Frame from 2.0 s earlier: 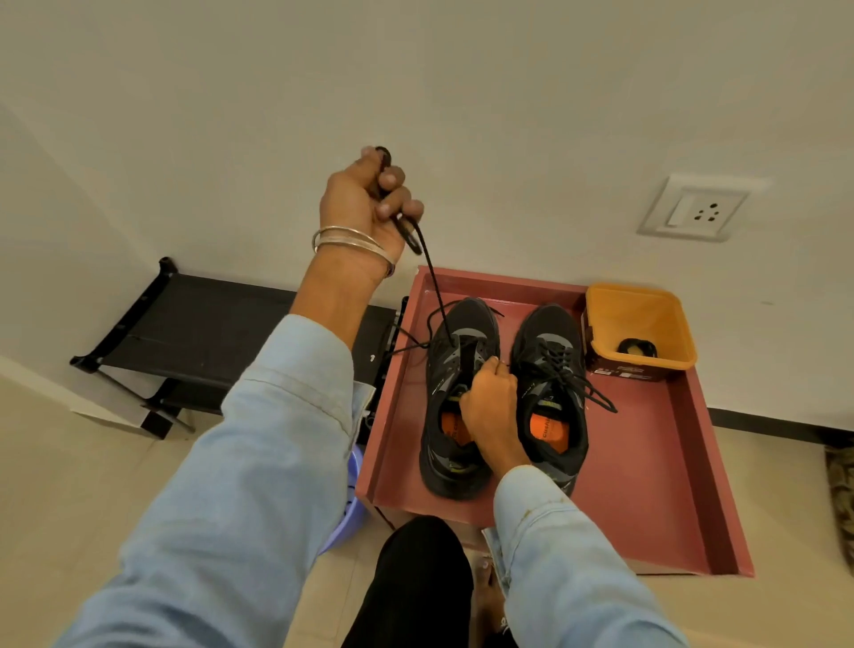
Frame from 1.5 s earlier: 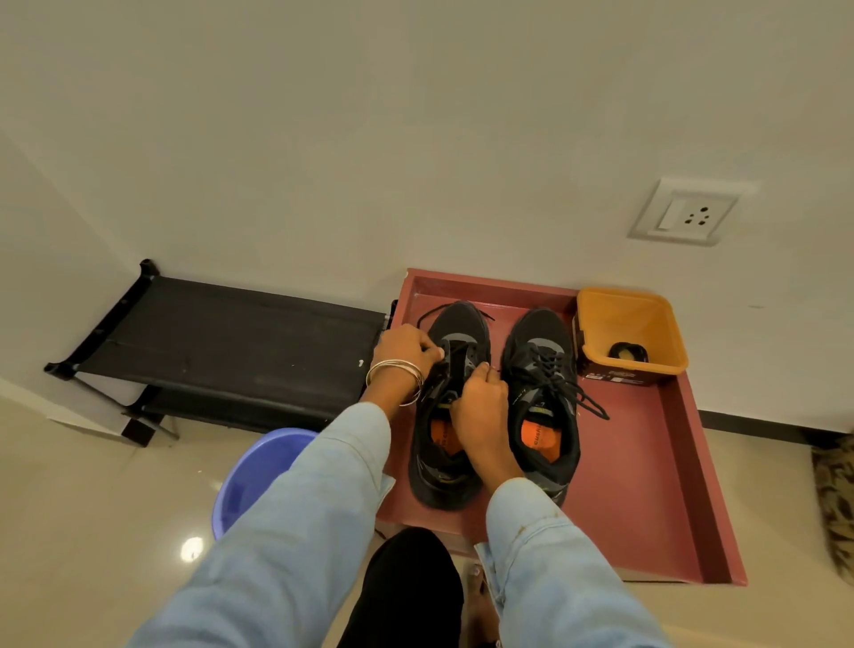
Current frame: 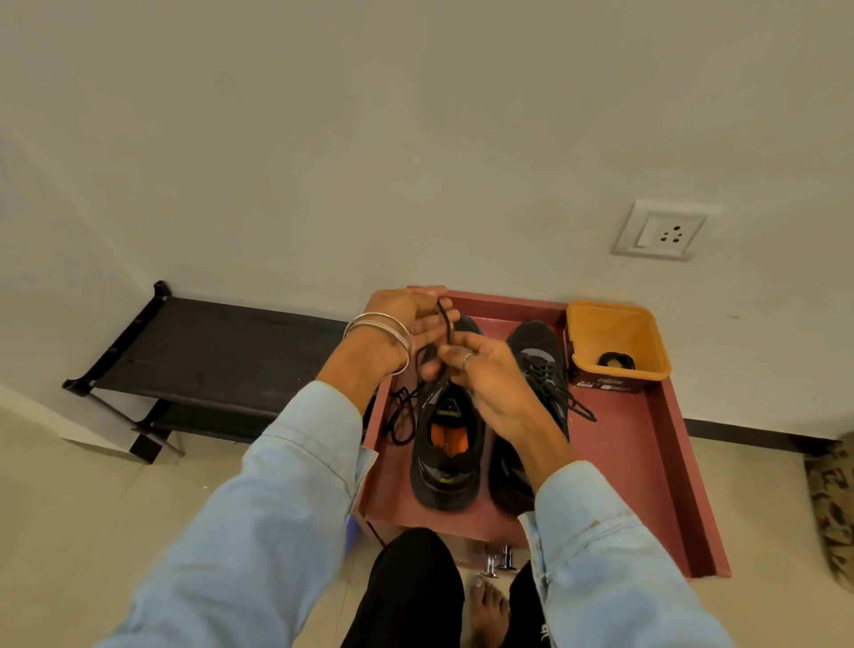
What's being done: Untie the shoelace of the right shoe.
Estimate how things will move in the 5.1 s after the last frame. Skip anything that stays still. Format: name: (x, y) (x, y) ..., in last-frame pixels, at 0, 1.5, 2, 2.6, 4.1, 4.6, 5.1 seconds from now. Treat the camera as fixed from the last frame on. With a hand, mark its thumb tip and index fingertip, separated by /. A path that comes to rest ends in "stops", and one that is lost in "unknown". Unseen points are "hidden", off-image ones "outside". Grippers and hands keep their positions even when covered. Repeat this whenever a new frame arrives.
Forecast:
black shoelace: (444, 334) (446, 340) (460, 345) (460, 365) (473, 367) (470, 362) (509, 306)
left hand: (434, 304)/(449, 295) (380, 327)/(386, 334) (460, 343)/(466, 333) (458, 359)/(455, 364) (456, 362)/(465, 365) (464, 361)/(464, 362) (459, 389)/(446, 376)
right hand: (438, 348)/(427, 350) (519, 350)/(504, 362) (469, 337)/(487, 330) (460, 385)/(479, 387) (483, 368)/(478, 373) (479, 354)/(482, 368) (575, 249)/(565, 248)

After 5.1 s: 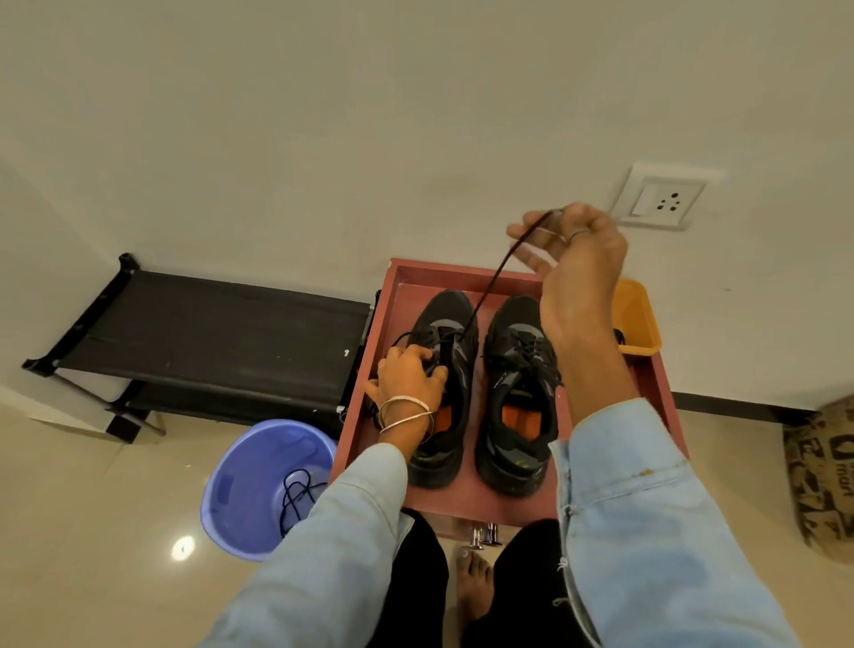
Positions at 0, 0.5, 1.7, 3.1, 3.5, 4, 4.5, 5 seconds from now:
black shoelace: (495, 278) (451, 345) (446, 335) (427, 343) (431, 340) (401, 289) (439, 344) (396, 284)
left hand: (443, 366)/(429, 353) (433, 371)/(422, 351) (439, 352)/(422, 340) (418, 334)/(421, 335) (409, 328)/(405, 339) (352, 215)/(362, 217) (426, 345)/(425, 347) (360, 245)/(370, 239)
right hand: (567, 216)/(557, 213) (461, 344)/(473, 361) (469, 327)/(461, 324) (434, 337)/(433, 359) (441, 353)/(451, 337) (463, 386)/(467, 384) (450, 390)/(468, 364) (450, 393)/(477, 356)

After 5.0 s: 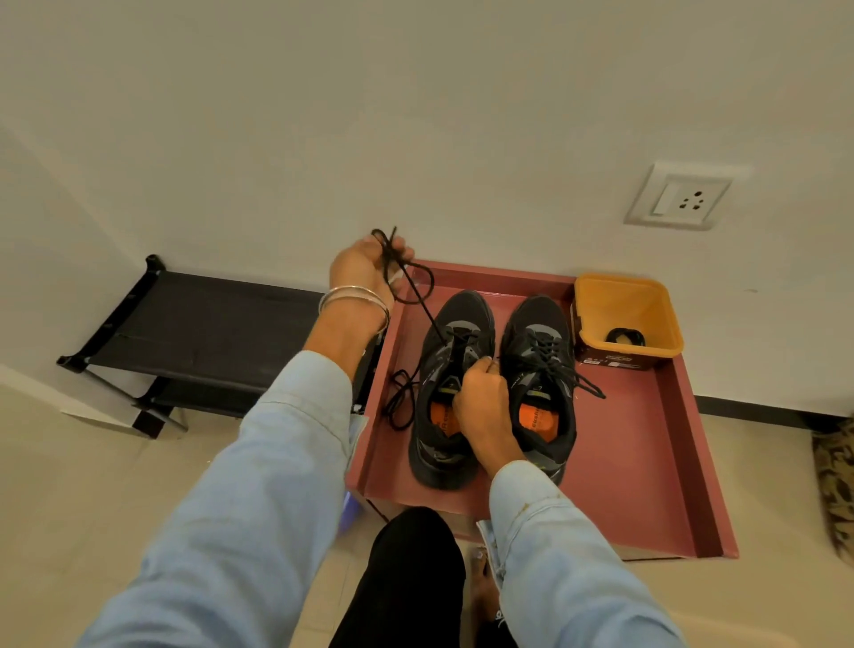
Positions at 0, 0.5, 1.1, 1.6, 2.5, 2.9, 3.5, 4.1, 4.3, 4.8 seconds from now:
black shoelace: (414, 285) (431, 348) (439, 345) (448, 319) (461, 317) (459, 325) (466, 318) (468, 344) stops
left hand: (378, 246)/(389, 240) (411, 332)/(420, 350) (419, 329)/(421, 345) (441, 282)/(456, 274) (449, 291)/(453, 296) (437, 296)/(439, 297) (470, 320)/(479, 300) (456, 339)/(460, 343) (457, 339)/(455, 342) (462, 341)/(465, 347)
right hand: (467, 393)/(493, 356) (469, 387)/(495, 351) (468, 386)/(494, 349) (448, 333)/(443, 317) (484, 288)/(483, 313) (489, 302)/(488, 323) (474, 305)/(481, 318) (470, 368)/(484, 369) (480, 365)/(487, 368) (481, 367)/(489, 371)

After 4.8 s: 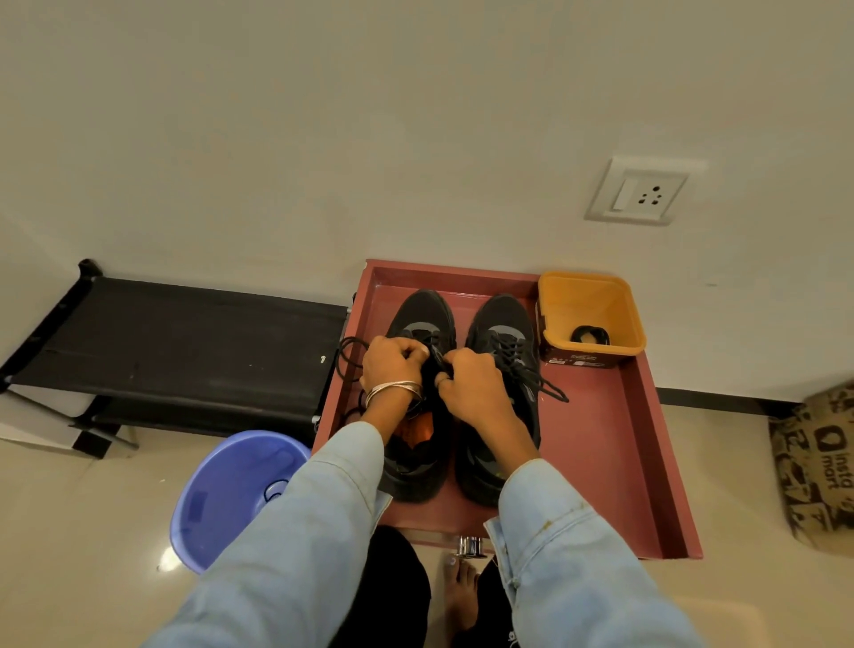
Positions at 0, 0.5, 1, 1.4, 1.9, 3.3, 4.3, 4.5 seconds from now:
black shoelace: (430, 353) (433, 358) (433, 339) (475, 289) (427, 344) (407, 351) stops
left hand: (423, 346)/(427, 351) (426, 352)/(427, 354) (420, 367)/(403, 354) (420, 367)/(404, 364) (419, 366)/(401, 363) (400, 354)/(396, 346) (395, 347)/(397, 348) (392, 343)/(391, 351)
right hand: (442, 373)/(451, 377) (436, 362)/(451, 382) (462, 327)/(452, 342) (530, 141)/(519, 136) (435, 338)/(440, 360) (426, 358)/(419, 366) (412, 347)/(419, 373) (410, 354)/(401, 360)

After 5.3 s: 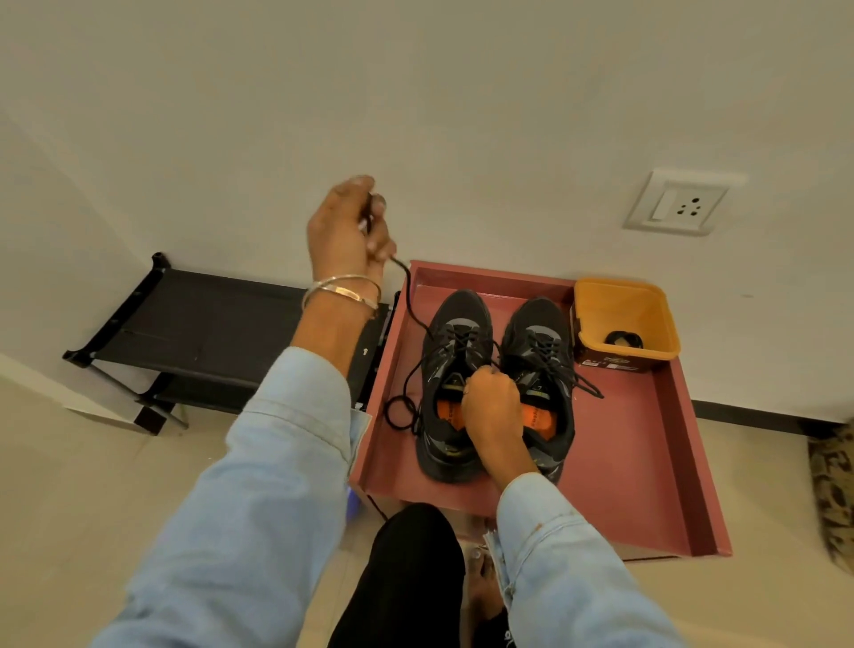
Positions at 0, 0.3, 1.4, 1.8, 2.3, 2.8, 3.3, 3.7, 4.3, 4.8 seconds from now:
black shoelace: (411, 305) (453, 345) (448, 347) (441, 342) (445, 309) (458, 308) (463, 322) (466, 336) (468, 347) (473, 352)
left hand: (366, 190)/(374, 189) (442, 350)/(445, 346) (432, 350)/(433, 343) (418, 322)/(421, 329) (443, 272)/(460, 264) (401, 320)/(399, 295) (452, 316)/(451, 315) (451, 333)/(451, 304) (463, 349)/(464, 350) (470, 354)/(471, 352)
right hand: (482, 382)/(489, 375) (471, 384)/(488, 365) (472, 386)/(492, 359) (474, 385)/(493, 357) (444, 320)/(435, 312) (532, 294)/(532, 328) (479, 308)/(473, 330) (478, 327)/(473, 339) (471, 364)/(481, 368) (478, 360)/(479, 374)

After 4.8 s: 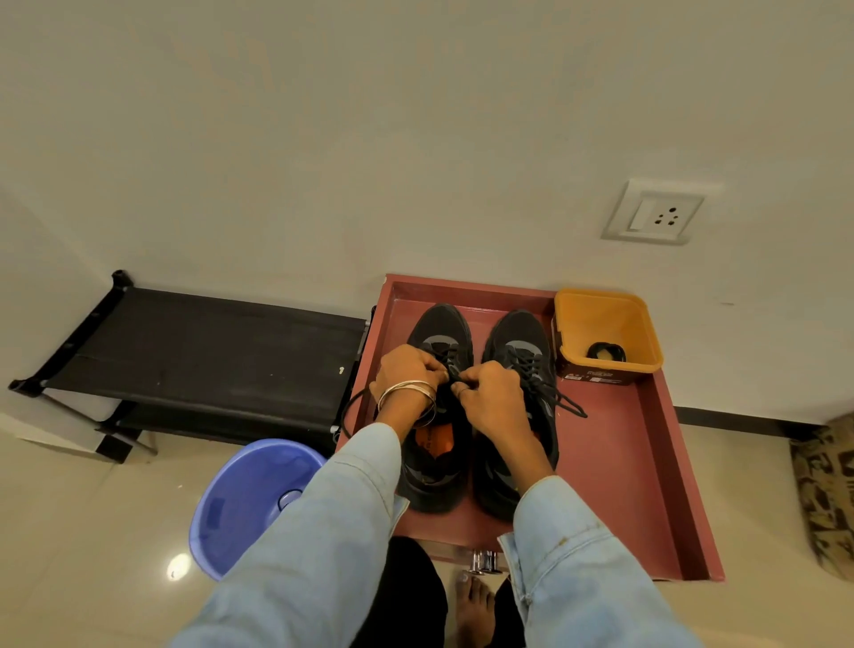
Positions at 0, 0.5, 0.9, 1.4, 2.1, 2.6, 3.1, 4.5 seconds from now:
black shoelace: (451, 370) (451, 366) (456, 360) (487, 346) (479, 331) (461, 358) (433, 371) (428, 372)
left hand: (448, 373)/(449, 370) (450, 377)/(449, 371) (452, 394)/(439, 360) (435, 389)/(423, 377) (433, 389)/(422, 379) (429, 389)/(424, 372) (426, 381)/(419, 366) (420, 381)/(417, 364)
right hand: (456, 379)/(458, 393) (461, 364)/(457, 370) (473, 354)/(477, 362) (538, 222)/(523, 219) (513, 295)/(493, 291) (483, 331)/(471, 363) (436, 371)/(436, 378) (436, 384)/(429, 388)

